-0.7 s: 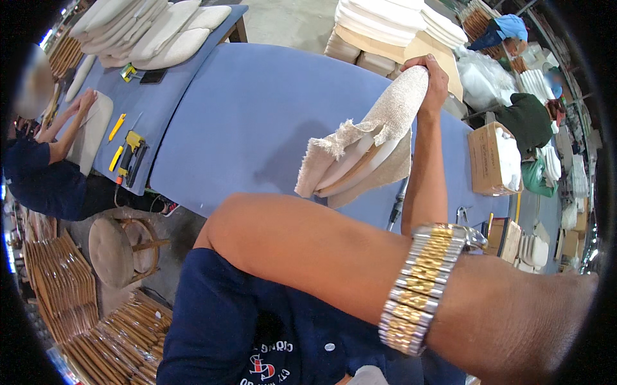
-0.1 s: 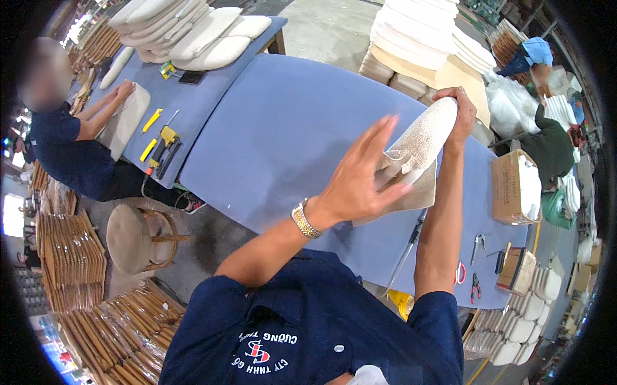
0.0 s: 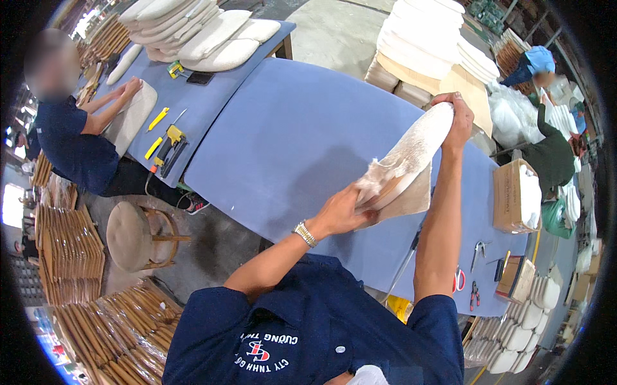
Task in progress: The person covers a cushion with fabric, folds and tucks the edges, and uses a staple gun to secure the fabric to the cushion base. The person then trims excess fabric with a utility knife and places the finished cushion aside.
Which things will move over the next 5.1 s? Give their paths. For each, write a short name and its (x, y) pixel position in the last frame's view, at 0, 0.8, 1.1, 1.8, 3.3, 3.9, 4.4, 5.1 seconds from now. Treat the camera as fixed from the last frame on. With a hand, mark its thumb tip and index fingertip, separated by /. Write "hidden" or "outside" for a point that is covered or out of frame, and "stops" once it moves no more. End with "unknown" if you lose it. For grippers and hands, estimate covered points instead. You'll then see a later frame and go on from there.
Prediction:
cushion with beige fabric cover: (403, 168) (340, 212) (331, 231) (334, 232) (353, 181) (331, 181) (334, 184) (350, 181)
left hand: (376, 213)/(368, 182) (335, 189)/(313, 200) (333, 206)/(316, 214) (337, 202)/(321, 213) (386, 100)/(367, 118) (363, 79)/(357, 110) (338, 95)/(360, 85) (365, 194)/(352, 124)
right hand: (456, 94)/(435, 101) (410, 156)/(391, 162) (376, 180)/(378, 171) (391, 196)/(392, 194) (370, 144)/(371, 148) (343, 127)/(348, 111) (353, 136)/(363, 122) (373, 154)/(383, 129)

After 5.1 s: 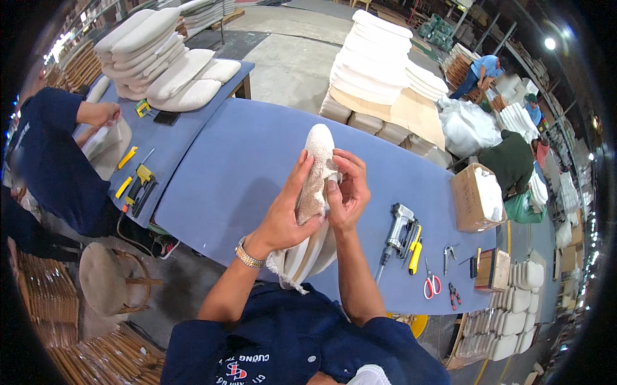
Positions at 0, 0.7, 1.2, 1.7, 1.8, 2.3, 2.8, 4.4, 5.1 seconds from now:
cushion with beige fabric cover: (310, 207) (311, 207) (314, 226) (324, 228) (326, 231) (316, 227) (317, 229) (307, 207) (295, 191)
left hand: (325, 217)/(308, 157) (311, 173)/(319, 157) (322, 166)/(322, 167) (327, 171)/(326, 169) (327, 173)/(327, 172) (317, 163)/(317, 159) (317, 160)/(316, 156) (285, 137)/(304, 144) (302, 143)/(314, 155)
right hand: (329, 180)/(335, 158) (344, 141)/(334, 141) (342, 151)/(337, 153) (345, 153)/(336, 155) (347, 156)/(337, 161) (333, 146)/(327, 149) (335, 149)/(328, 151) (326, 156)/(318, 161) (316, 160)/(310, 167)

